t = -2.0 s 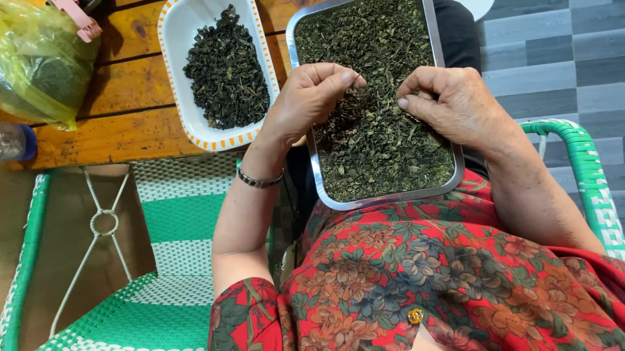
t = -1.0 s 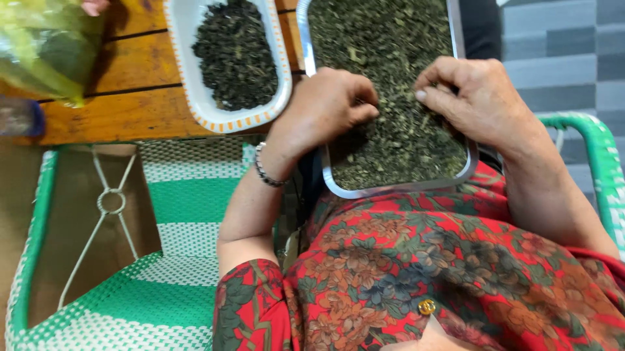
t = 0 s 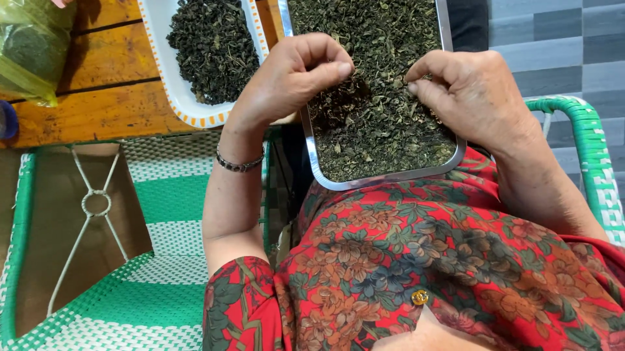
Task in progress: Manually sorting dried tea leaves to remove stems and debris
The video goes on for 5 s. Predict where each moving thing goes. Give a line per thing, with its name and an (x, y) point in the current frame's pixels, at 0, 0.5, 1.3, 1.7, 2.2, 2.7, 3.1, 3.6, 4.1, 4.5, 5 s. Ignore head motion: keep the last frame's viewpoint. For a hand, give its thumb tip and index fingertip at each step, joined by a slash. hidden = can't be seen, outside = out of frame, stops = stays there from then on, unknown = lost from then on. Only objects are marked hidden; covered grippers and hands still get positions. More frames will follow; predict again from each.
small bunch of dark dried tea leaves: hidden hidden hidden (423, 88) (427, 91) (430, 94) (433, 97) (431, 90) (428, 83) (427, 77) (431, 90)
left hand: (352, 67)/(345, 74) (350, 46)/(359, 62) (353, 41)/(342, 53) (341, 56)/(342, 43) (357, 68)/(365, 71) (367, 78)/(370, 81) (396, 111)/(390, 94) (348, 114)/(344, 78) (359, 81)/(349, 56) (316, 70)/(313, 65) (364, 96)/(365, 88)
right hand: (416, 86)/(410, 83) (400, 105)/(401, 100) (398, 79)/(403, 87) (425, 78)/(419, 65) (398, 96)/(391, 89) (410, 80)/(410, 77) (427, 66)/(428, 81) (377, 121)/(363, 110) (386, 68)/(373, 66) (415, 69)/(405, 57) (408, 67)/(395, 67)

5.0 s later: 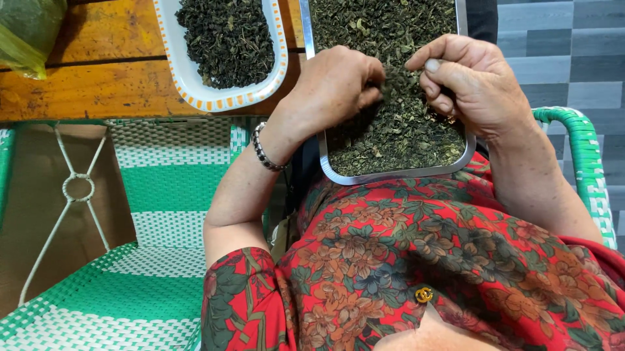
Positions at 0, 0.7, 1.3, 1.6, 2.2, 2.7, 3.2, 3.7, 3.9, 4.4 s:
small bunch of dark dried tea leaves: (446, 92) hidden hidden hidden (441, 80) (441, 82) stops
left hand: (376, 94)/(378, 86) (341, 71)/(341, 72) (348, 75)/(347, 71) (349, 74)/(349, 70) (365, 89)/(367, 83) (357, 79)/(357, 75) (339, 61)/(337, 58) (337, 59)/(329, 53) (340, 60)/(327, 60) (363, 54)/(367, 63)
right hand: (426, 67)/(413, 66) (405, 65)/(398, 60) (391, 68)/(389, 61) (405, 68)/(403, 66) (428, 60)/(429, 58) (414, 71)/(421, 72) (408, 84)/(408, 83) (434, 71)/(426, 79) (431, 74)/(425, 80) (445, 70)/(427, 69)

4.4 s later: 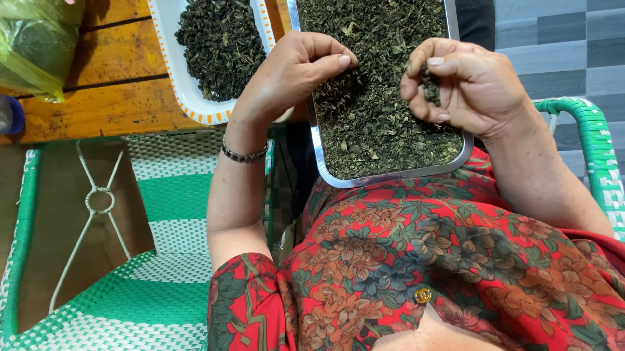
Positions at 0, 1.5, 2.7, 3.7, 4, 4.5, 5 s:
small bunch of dark dried tea leaves: (430, 87) (442, 87) (414, 71) hidden hidden hidden (429, 78)
left hand: (351, 60)/(357, 68) (354, 78)/(358, 72) (339, 46)/(338, 43) (336, 55)/(339, 60) (351, 80)/(352, 81) (352, 83)/(350, 79) (360, 84)/(360, 84)
right hand: (433, 70)/(416, 70) (422, 72)/(412, 67) (420, 35)/(406, 50) (404, 61)/(387, 74) (393, 77)/(381, 77) (385, 79)/(382, 77) (422, 58)/(414, 54)

